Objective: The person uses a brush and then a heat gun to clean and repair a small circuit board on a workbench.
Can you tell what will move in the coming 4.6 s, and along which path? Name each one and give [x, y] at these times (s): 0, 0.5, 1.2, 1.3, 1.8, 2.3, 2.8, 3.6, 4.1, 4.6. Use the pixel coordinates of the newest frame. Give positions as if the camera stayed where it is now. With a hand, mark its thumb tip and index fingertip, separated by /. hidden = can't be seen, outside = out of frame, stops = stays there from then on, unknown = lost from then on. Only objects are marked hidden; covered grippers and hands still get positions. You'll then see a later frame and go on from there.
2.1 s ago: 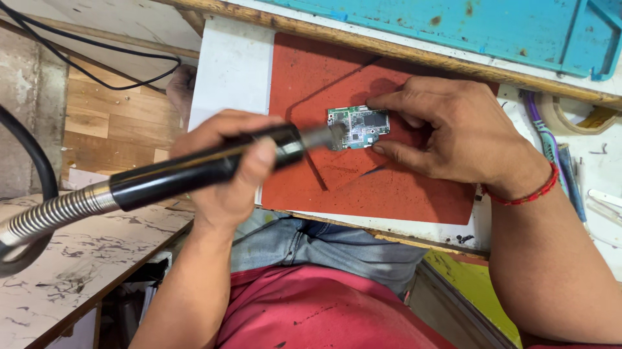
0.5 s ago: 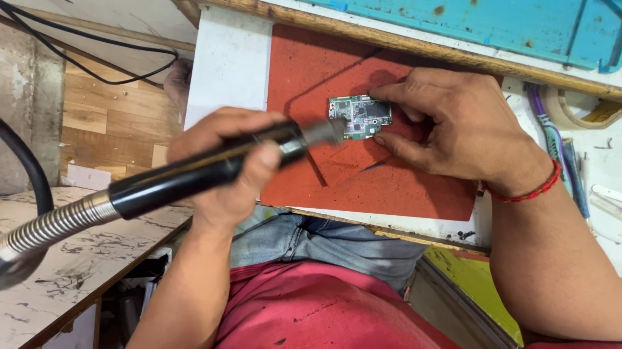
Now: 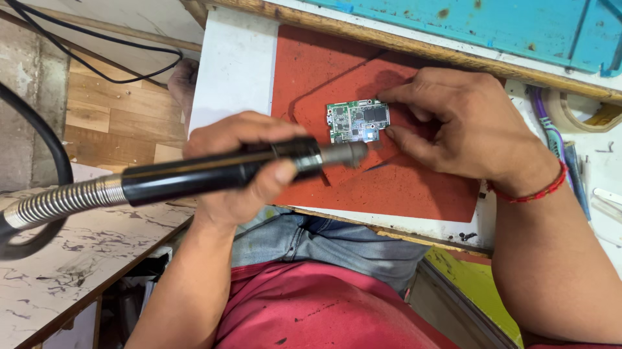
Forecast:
black heat gun: [222, 174] [225, 174] [225, 178] [205, 158] [215, 159] [212, 162] [218, 162] [223, 178] [223, 174] [221, 156]
left hand: [288, 162]/[284, 126] [289, 154]/[282, 131] [288, 157]/[285, 128] [273, 144]/[272, 115] [288, 149]/[281, 124] [283, 148]/[276, 121] [288, 153]/[277, 121] [282, 151]/[269, 120] [289, 151]/[278, 122] [281, 133]/[280, 111]
right hand: [395, 133]/[386, 99] [388, 137]/[376, 102] [389, 134]/[379, 100] [388, 134]/[379, 102] [391, 136]/[379, 102] [401, 132]/[388, 104] [397, 138]/[383, 104] [402, 125]/[395, 101] [404, 127]/[400, 102] [395, 125]/[388, 88]

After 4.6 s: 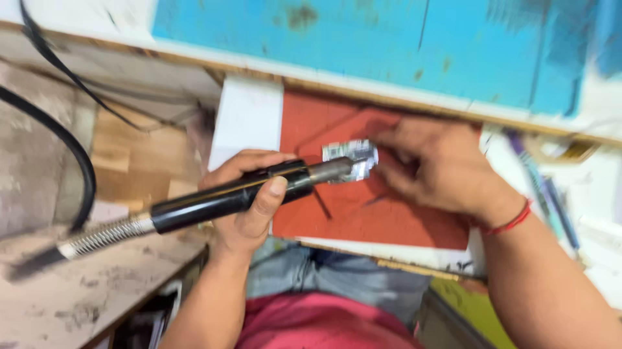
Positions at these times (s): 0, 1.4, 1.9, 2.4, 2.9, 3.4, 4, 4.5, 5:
black heat gun: [231, 198] [230, 199] [231, 203] [237, 209] [232, 212] [231, 204] [237, 208] [244, 207] [238, 201]
small green circuit board: [352, 161] [352, 160] [353, 162] [352, 159] [355, 158] [355, 158] [348, 162] [340, 165] [342, 167]
left hand: [282, 177]/[281, 158] [276, 178]/[274, 160] [277, 182]/[277, 167] [286, 193]/[284, 174] [280, 191]/[280, 173] [278, 183]/[276, 167] [291, 200]/[291, 176] [297, 197]/[296, 174] [288, 185]/[286, 166]
right hand: [380, 166]/[371, 136] [382, 169]/[375, 142] [372, 184]/[365, 139] [371, 183]/[367, 139] [371, 181]/[367, 139] [371, 179]/[365, 138] [381, 171]/[372, 143] [373, 176]/[362, 143] [373, 174]/[364, 145]

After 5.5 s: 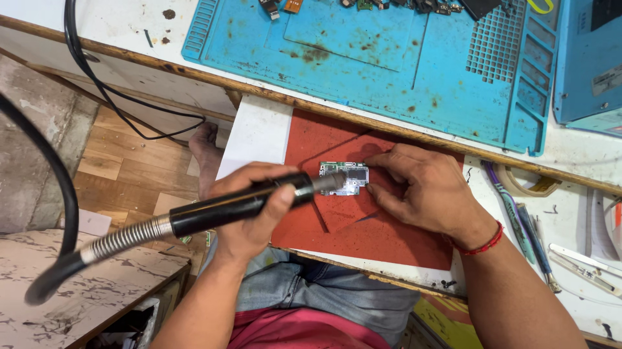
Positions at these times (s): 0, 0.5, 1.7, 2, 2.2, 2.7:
black heat gun: [241, 205] [248, 214] [227, 206] [240, 211] stops
left hand: [288, 190]/[288, 175] [299, 207]/[297, 185] [272, 185]/[275, 177] [290, 203]/[292, 189] stops
right hand: [373, 190]/[368, 163] [373, 189]/[370, 163] [361, 209]/[339, 145] [368, 207]/[348, 143] [366, 205]/[351, 142] [371, 204]/[356, 136]

